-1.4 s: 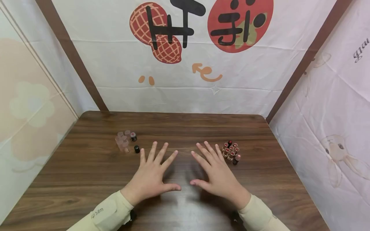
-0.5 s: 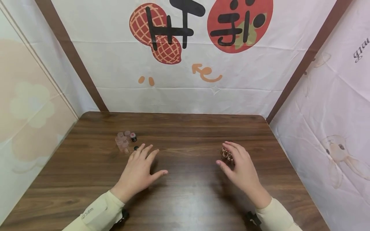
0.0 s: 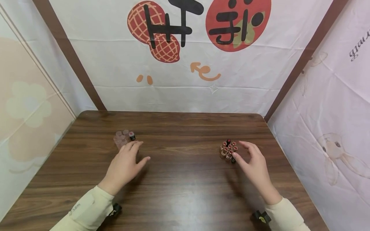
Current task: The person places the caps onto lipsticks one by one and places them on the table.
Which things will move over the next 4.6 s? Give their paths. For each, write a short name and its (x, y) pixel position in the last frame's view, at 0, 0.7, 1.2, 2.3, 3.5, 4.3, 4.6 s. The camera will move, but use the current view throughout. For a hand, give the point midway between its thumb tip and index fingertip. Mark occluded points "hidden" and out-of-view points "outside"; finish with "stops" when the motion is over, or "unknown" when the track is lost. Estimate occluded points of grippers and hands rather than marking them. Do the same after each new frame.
black lipstick cap: (135, 148) (135, 148) (135, 148) (137, 146) (140, 142) (150, 138) (154, 137)
black-based pink lipstick: (234, 160) (234, 160) (235, 159) (235, 158) (241, 149) (215, 143) (201, 145)
left hand: (138, 150) (127, 148) (130, 146) (130, 148) (136, 142) (146, 141) (152, 138)
right hand: (229, 148) (231, 155) (229, 157) (227, 159) (232, 150) (204, 145) (192, 145)

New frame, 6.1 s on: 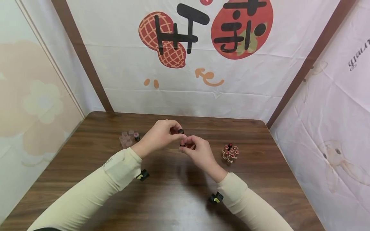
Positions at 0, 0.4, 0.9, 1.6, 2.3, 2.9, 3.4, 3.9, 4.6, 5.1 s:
black lipstick cap: (181, 132) (180, 133) (181, 132) (179, 130) (174, 129) (173, 124) stops
black-based pink lipstick: (183, 142) (182, 142) (181, 140) (179, 138) (173, 135) (173, 130) (169, 128) (171, 129) (171, 131) (171, 132)
left hand: (176, 135) (175, 137) (176, 136) (175, 134) (160, 137) (135, 142) (126, 149) (120, 152) (121, 153) (120, 149)
right hand: (173, 146) (173, 145) (172, 144) (170, 141) (164, 138) (163, 131) (160, 130) (162, 131) (162, 132) (164, 125)

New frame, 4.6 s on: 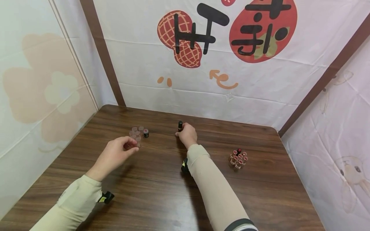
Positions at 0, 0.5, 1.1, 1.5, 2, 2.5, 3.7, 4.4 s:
left hand: (130, 147) (129, 144) (128, 142) (130, 142) stops
right hand: (171, 131) (174, 123) (188, 115) (202, 125) (224, 135) (232, 135) (239, 145) (235, 156)

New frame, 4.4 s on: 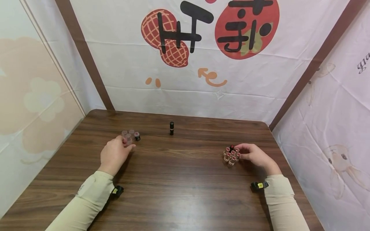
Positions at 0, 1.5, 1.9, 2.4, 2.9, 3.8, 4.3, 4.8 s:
clear pink lipstick cap: (125, 142) (139, 139) (146, 139) (155, 140) (161, 143) (172, 151) (178, 157) (180, 159)
gold lipstick tube: (237, 151) (237, 151) (242, 141) (234, 134) (216, 141) (188, 164) (185, 168) (186, 169)
left hand: (123, 145) (132, 140) (141, 139) (151, 141) (157, 144) (169, 154) (174, 159) (176, 162)
right hand: (228, 153) (227, 153) (232, 144) (224, 139) (206, 145) (179, 168) (176, 171) (175, 171)

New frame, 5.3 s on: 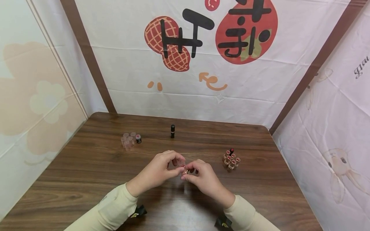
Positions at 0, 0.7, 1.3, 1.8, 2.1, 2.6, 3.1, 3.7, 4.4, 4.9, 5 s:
clear pink lipstick cap: (181, 162) (181, 163) (181, 166) (186, 147) (185, 141) (183, 131) stops
gold lipstick tube: (185, 171) (184, 170) (181, 173) (184, 153) (183, 146) (182, 136) stops
left hand: (177, 166) (177, 165) (176, 168) (162, 149) (142, 135) (114, 127) (109, 139) (112, 143) (115, 141) stops
right hand: (175, 174) (174, 174) (172, 177) (174, 157) (173, 149) (173, 139) (175, 136) (174, 136) (175, 135) (180, 126) (182, 125)

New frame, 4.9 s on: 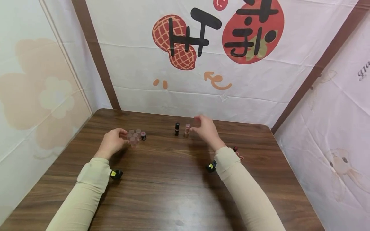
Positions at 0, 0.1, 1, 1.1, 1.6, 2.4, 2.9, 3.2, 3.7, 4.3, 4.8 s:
clear pink lipstick cap: (128, 137) (128, 137) (128, 137) (128, 137) (129, 136) (127, 134) (126, 124) (136, 124) (145, 125) (152, 126) (158, 128)
gold lipstick tube: (242, 158) (242, 158) (242, 158) (242, 158) (242, 158) (242, 158) (241, 160) (240, 160) (244, 153) (239, 135) (214, 137)
left hand: (121, 137) (121, 137) (122, 136) (122, 137) (122, 137) (119, 135) (119, 124) (129, 124) (137, 125) (146, 126) (152, 129)
right hand: (185, 124) (187, 123) (215, 136) (218, 138) (231, 138) (238, 153) (231, 164) (230, 164) (235, 158) (230, 141) (205, 143)

